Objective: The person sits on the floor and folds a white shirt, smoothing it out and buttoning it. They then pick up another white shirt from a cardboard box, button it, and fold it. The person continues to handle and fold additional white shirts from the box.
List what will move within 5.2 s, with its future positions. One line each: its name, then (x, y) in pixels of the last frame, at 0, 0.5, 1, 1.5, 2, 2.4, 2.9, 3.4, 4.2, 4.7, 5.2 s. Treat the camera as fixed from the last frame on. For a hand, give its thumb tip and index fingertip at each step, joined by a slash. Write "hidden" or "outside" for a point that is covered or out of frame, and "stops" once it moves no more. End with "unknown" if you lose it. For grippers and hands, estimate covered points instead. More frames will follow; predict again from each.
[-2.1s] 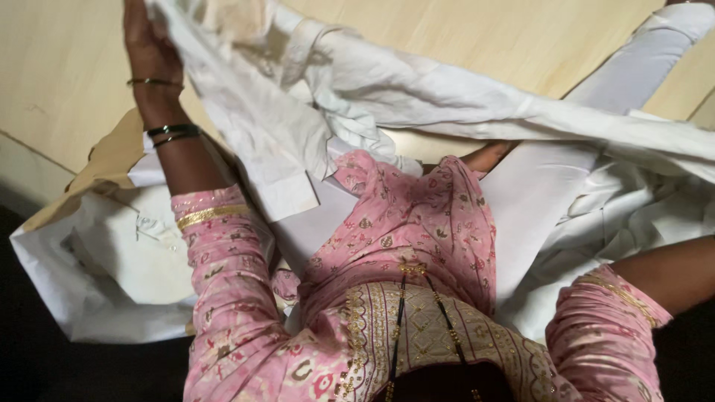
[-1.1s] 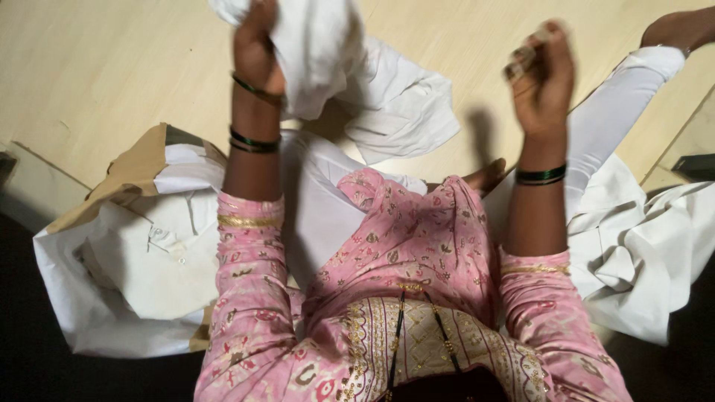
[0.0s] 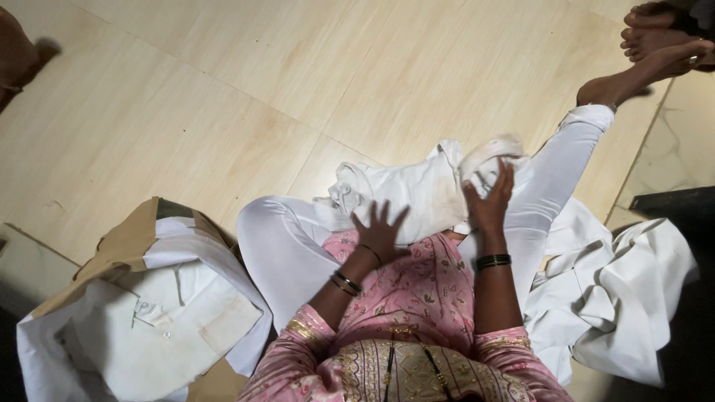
stained white shirt: (425, 195) (415, 184) (593, 196) (691, 265) (666, 288) (645, 280) (642, 274) stops
white shirt with red label: (165, 329) (165, 329) (165, 329) (165, 329) (165, 329) (165, 329) (165, 329) (165, 329) (163, 322) (138, 289) (396, 176)
left hand: (414, 255)/(407, 207) (421, 256)/(417, 216) (407, 226)/(393, 190) (409, 234)/(401, 202) (413, 236)/(406, 218) (410, 238)/(406, 224) (175, 247)/(168, 257) (179, 290)/(135, 316) (147, 294)/(140, 309) (108, 287)/(119, 266) (376, 202)/(363, 176)
right hand: (465, 187)/(500, 162) (437, 187)/(466, 158) (575, 186)/(614, 183) (703, 158)/outside (663, 259)/outside (600, 247)/(647, 273) (533, 193)/(583, 178) (442, 204)/(447, 191) (442, 202)/(446, 194) (442, 203)/(447, 196) (447, 204)/(454, 199)

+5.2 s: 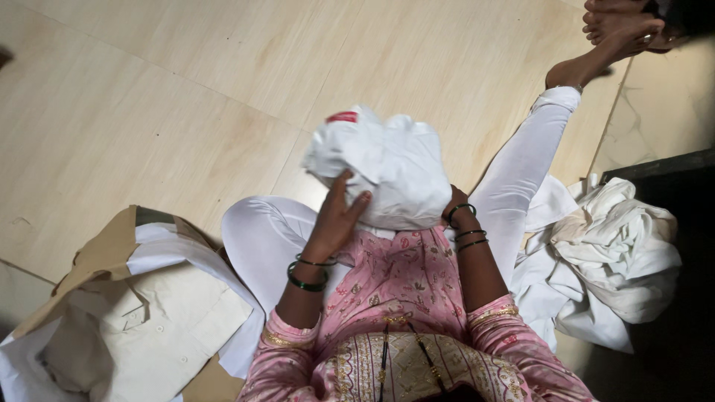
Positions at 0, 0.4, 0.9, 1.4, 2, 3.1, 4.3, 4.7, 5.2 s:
white shirt with red label: (380, 170) (390, 167) (388, 168) (392, 174) (391, 171) (396, 170) (389, 173) (373, 175) (367, 187)
left hand: (362, 196)/(347, 172) (366, 201)/(346, 184) (351, 175)/(325, 162) (358, 191)/(349, 169) (364, 192)/(352, 175) (370, 184)/(357, 183) (387, 220)/(377, 197) (353, 177)/(356, 161) (357, 178)/(360, 171)
right hand: (431, 194)/(437, 189) (438, 186)/(440, 185) (439, 177)/(434, 186) (450, 175)/(457, 169) (413, 192)/(427, 175) (415, 192)/(425, 175) (405, 194)/(411, 188) (375, 247)/(379, 230) (403, 224)/(402, 206)

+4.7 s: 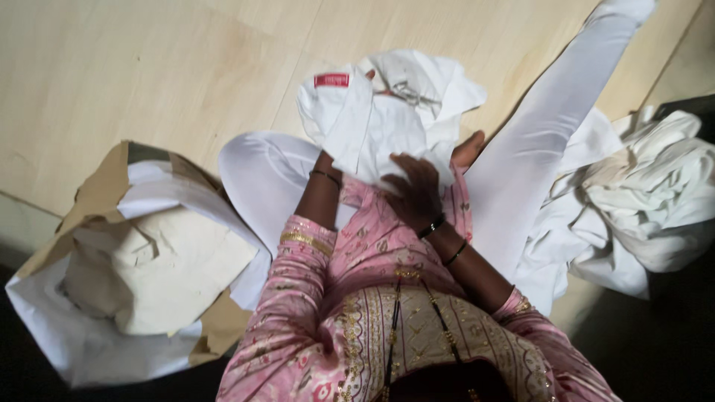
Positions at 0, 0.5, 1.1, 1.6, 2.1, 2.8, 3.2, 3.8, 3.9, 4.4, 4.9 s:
white shirt with red label: (385, 112) (381, 123) (404, 139) (399, 139) (398, 139) (401, 134) stops
left hand: (363, 112)/(367, 92) (368, 114)/(371, 104) (342, 160)/(344, 134) (390, 151)/(383, 137) (395, 149)/(390, 139) (393, 148)/(387, 130) (396, 145)/(388, 136) (389, 145)/(384, 134) (391, 145)/(386, 131) (405, 155)/(398, 148) (398, 160)/(394, 154)
right hand: (385, 193)/(390, 175) (418, 169)/(417, 146) (455, 158)/(469, 135) (397, 163)/(396, 152) (398, 161)/(397, 156) (401, 150)/(406, 146) (402, 145)/(407, 145) (396, 159)/(394, 146) (398, 157)/(398, 142) (413, 140)/(417, 129) (415, 142)/(415, 136)

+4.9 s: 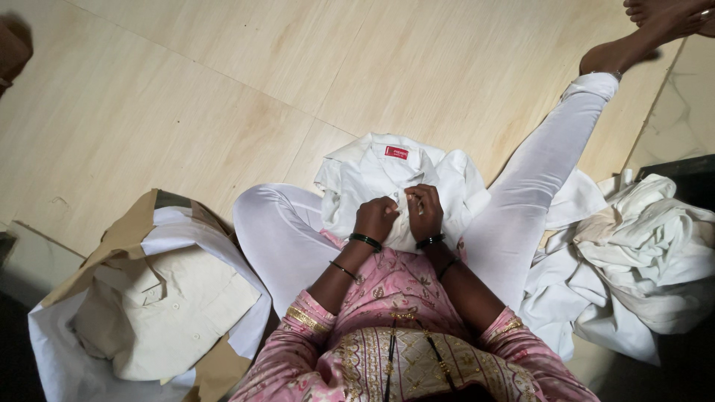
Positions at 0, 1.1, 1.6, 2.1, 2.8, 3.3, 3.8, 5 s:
white shirt with red label: (400, 190) (401, 191) (400, 191) (400, 190) (410, 191) (407, 175) (408, 181) (407, 183)
left hand: (396, 213)/(393, 207) (386, 205)/(383, 203) (385, 204)/(380, 201) (394, 226)/(391, 203) (380, 218)/(384, 209) (386, 202)/(388, 197) (397, 184)/(401, 180) (401, 187)/(400, 183)
right hand: (409, 196)/(409, 191) (391, 221)/(388, 207) (389, 229)/(386, 202) (396, 215)/(394, 189) (434, 220)/(426, 214) (366, 233)/(344, 197) (399, 184)/(398, 178) (404, 193)/(405, 187)

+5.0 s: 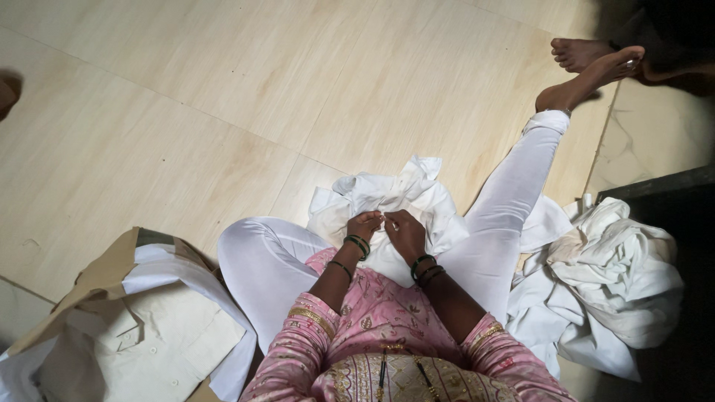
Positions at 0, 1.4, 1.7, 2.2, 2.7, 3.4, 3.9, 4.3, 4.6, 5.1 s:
white shirt with red label: (389, 212) (389, 204) (389, 203) (389, 202) (389, 202) (386, 203) (389, 204) (391, 203) (381, 209) (413, 204)
left hand: (383, 216)/(382, 212) (378, 218)/(379, 219) (378, 216)/(382, 217) (379, 217)/(380, 217) (373, 215)/(375, 216) (373, 217)/(371, 218) (376, 231)/(373, 211) (373, 236)/(369, 226) (379, 235)/(382, 226) (377, 229)/(378, 225)
right hand: (386, 222)/(387, 215) (388, 222)/(388, 216) (385, 224)/(385, 220) (382, 222)/(385, 223) (377, 228)/(376, 219) (378, 222)/(382, 223) (383, 228)/(391, 209) (398, 233)/(396, 226) (424, 220)/(419, 212) (154, 142)/(111, 183)

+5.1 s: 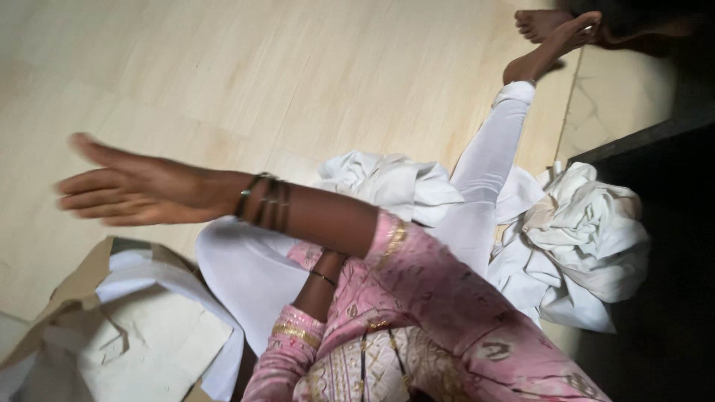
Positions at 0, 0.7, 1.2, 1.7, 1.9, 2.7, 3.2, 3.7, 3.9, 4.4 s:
white shirt with red label: (391, 188) (371, 192) (372, 188) (370, 187) (370, 187) (374, 182) (378, 184) (375, 186) stops
left hand: (358, 216)/(358, 211) (355, 217)/(351, 220) (357, 212)/(351, 205) (358, 211)/(349, 203) (355, 211)/(347, 202) (374, 225)/(353, 200) (361, 208)/(358, 204) (356, 213)/(354, 210) stops
right hand: (105, 138)/(67, 187) (358, 214)/(357, 218) (365, 210)/(364, 206) (364, 209)/(365, 203) (361, 211)/(359, 203) (376, 207)/(379, 202) (379, 210)/(393, 197) (364, 220)/(365, 213) stops

